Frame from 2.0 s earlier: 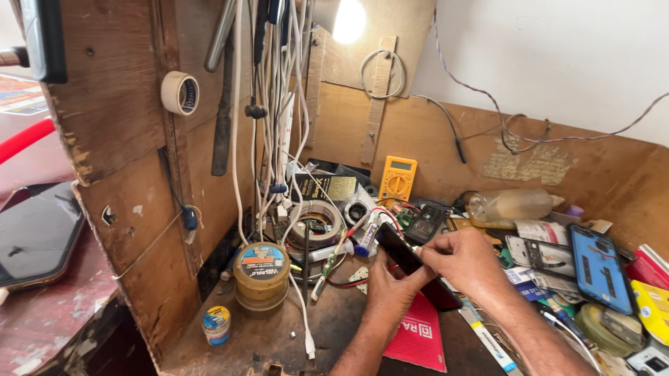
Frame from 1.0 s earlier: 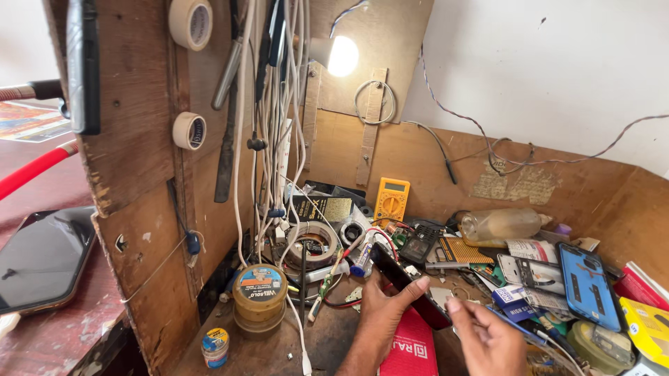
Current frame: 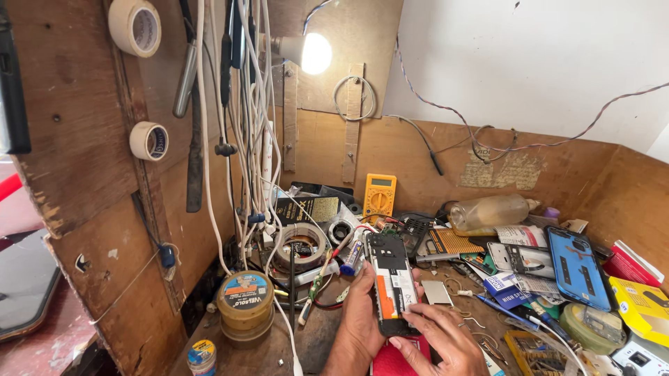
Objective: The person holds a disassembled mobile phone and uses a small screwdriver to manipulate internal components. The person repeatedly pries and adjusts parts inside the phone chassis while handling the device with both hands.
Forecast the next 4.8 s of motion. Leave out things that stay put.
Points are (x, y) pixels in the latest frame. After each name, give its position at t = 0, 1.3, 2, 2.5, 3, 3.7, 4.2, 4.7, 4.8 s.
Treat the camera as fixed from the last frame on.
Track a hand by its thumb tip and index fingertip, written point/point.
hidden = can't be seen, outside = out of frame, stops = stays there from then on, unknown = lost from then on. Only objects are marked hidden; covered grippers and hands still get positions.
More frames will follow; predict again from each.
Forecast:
disassembled black smartphone: (393, 284) (367, 276) (385, 295) (375, 307) (372, 304) (369, 302) (368, 301) (376, 287) (378, 284)
small yellow-green screwdriver: hidden (447, 319) hidden hidden hidden hidden hidden hidden (405, 275)
long thin black metal tool: (292, 280) (292, 280) (292, 280) hidden hidden hidden (323, 232) (310, 229) (310, 229)
left hand: (365, 261)/(400, 260) (349, 252)/(364, 256) (379, 306)/(363, 287) (317, 272)/(296, 255) (275, 263)/(279, 259) (276, 247)/(279, 243) (304, 213)/(299, 206) (406, 279)/(398, 271) (401, 281)/(389, 258)
right hand: (395, 342)/(408, 315) (432, 289)/(430, 278) (397, 298)/(405, 296) (397, 294)/(403, 294) (394, 293)/(400, 292) (390, 292)/(396, 292) (392, 291)/(395, 287) (401, 291)/(404, 276) (407, 283)/(405, 276)

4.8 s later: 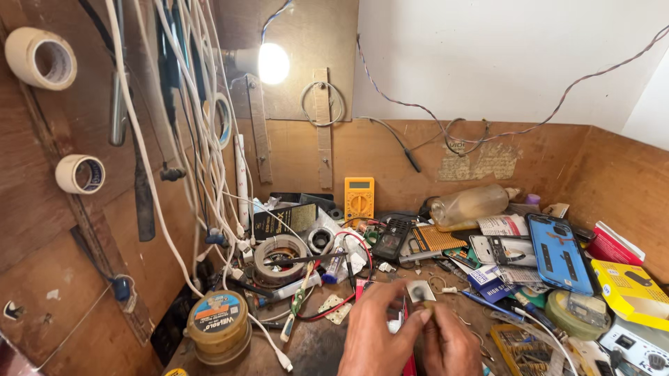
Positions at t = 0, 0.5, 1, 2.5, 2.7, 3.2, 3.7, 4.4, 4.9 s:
disassembled black smartphone: (395, 322) (382, 313) (376, 324) (369, 318) (371, 319) (372, 320) (369, 297) stops
small yellow-green screwdriver: (423, 305) (453, 301) (453, 299) (417, 281) (412, 273) (424, 262) (412, 264) (406, 261) (405, 265)
flat red booklet: (405, 339) (405, 339) (390, 335) (374, 322) (377, 324) (378, 329) (382, 306) stops
left hand: (422, 316)/(404, 288) (407, 356)/(358, 292) (365, 362)/(361, 288) (365, 345)/(356, 294) (366, 348)/(356, 297) (369, 349)/(357, 291) (374, 323)/(353, 275) stops
right hand: (426, 313)/(422, 304) (440, 302)/(434, 297) (439, 303)/(434, 299) (404, 302)/(414, 298) (399, 291)/(413, 289) (423, 261)/(414, 261) (406, 264)/(426, 239) (401, 267)/(421, 236) (400, 270)/(417, 239)

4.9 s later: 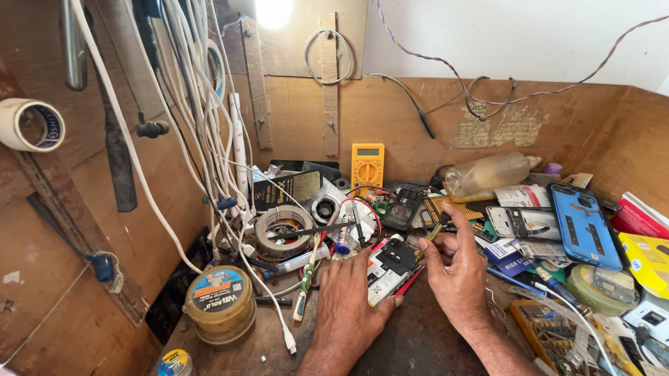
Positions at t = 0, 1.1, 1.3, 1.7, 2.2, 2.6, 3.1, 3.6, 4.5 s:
disassembled black smartphone: (388, 269) (385, 271) (384, 274) (385, 275) (387, 284) (387, 283) (388, 286) (390, 282) (386, 279)
small yellow-green screwdriver: (430, 237) (419, 241) (421, 243) (423, 242) (432, 255) (436, 255) (460, 254) (445, 252) (429, 251)
flat red booklet: (403, 284) (401, 286) (399, 290) (398, 293) (389, 270) (385, 273) (405, 316) (405, 307) (396, 314)
right hand: (423, 242)/(445, 207) (412, 251)/(423, 208) (415, 252)/(425, 209) (410, 254)/(426, 213) (422, 265)/(437, 221) (425, 266)/(449, 221) (451, 257)/(484, 220) (434, 260)/(461, 221) (417, 261)/(438, 220)

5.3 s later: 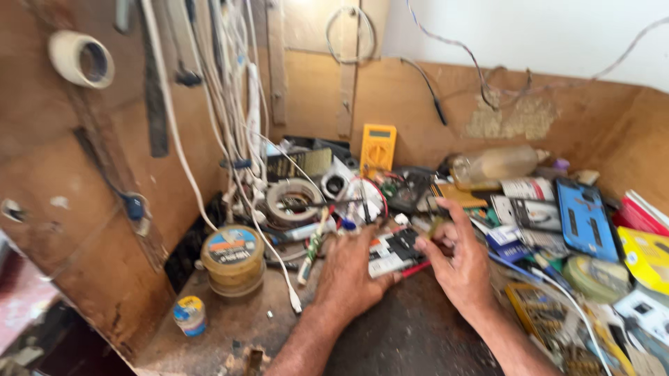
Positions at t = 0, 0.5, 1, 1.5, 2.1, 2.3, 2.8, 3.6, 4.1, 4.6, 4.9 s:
small yellow-green screwdriver: (432, 230) (432, 228) (430, 222) (428, 210) (426, 215) (426, 219) (428, 226) (430, 226) (424, 234) (419, 228) (419, 228)
left hand: (397, 278)/(374, 223) (395, 278)/(374, 223) (397, 279)/(374, 224) (426, 226)/(434, 215) (422, 231)/(424, 225) (425, 235)/(424, 225) (420, 239)/(426, 229) (395, 267)/(378, 222) (392, 269)/(375, 220) stops
right hand: (419, 239)/(439, 197) (421, 238)/(435, 200) (423, 226)/(436, 190) (423, 216)/(425, 188) (420, 224)/(427, 195) (423, 227)/(426, 200) (420, 237)/(427, 204) (433, 219)/(436, 188) (422, 222)/(427, 195) (422, 214)/(419, 189) (422, 215)/(422, 190)

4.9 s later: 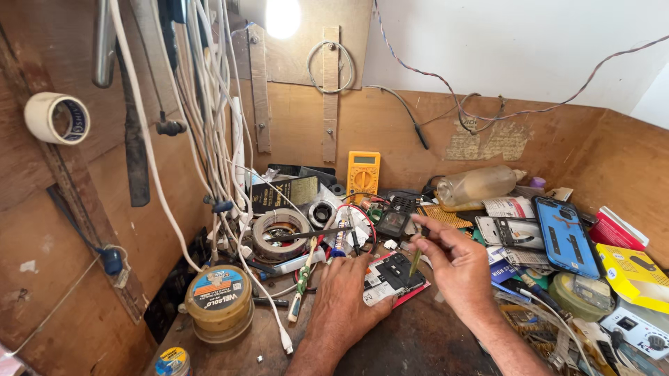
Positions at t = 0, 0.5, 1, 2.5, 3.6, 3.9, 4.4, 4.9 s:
small yellow-green screwdriver: (415, 258) (413, 260) (420, 254) (412, 279) (436, 245) (457, 250) (454, 254) (446, 252)
right hand: (417, 244)/(415, 219) (414, 247)/(415, 220) (423, 247)/(423, 214) (408, 286)/(414, 278) (430, 256)/(439, 253) (455, 261)/(463, 257) (449, 265)/(452, 260) (433, 264)/(447, 259)

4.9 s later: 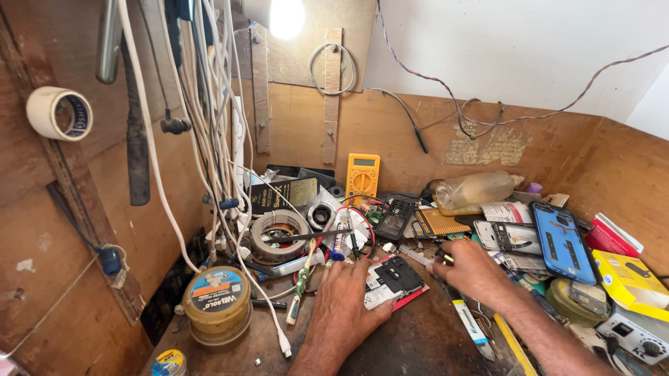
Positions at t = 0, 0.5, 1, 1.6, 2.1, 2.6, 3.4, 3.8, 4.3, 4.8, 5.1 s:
small yellow-green screwdriver: (445, 256) (458, 243) (423, 218) (430, 247) (430, 243) (431, 247) (426, 245) (423, 245) stops
flat silver metal blade: (416, 256) (428, 243) (417, 223) stops
right hand: (432, 268)/(446, 263) (444, 256)/(455, 255) (428, 231)/(448, 228) (434, 219)/(432, 228) (427, 248)/(443, 211) (424, 250)/(438, 216) (413, 252)/(431, 218) (415, 256)/(424, 217) (418, 254)/(428, 216) (418, 245)/(422, 212) (420, 242)/(424, 210)

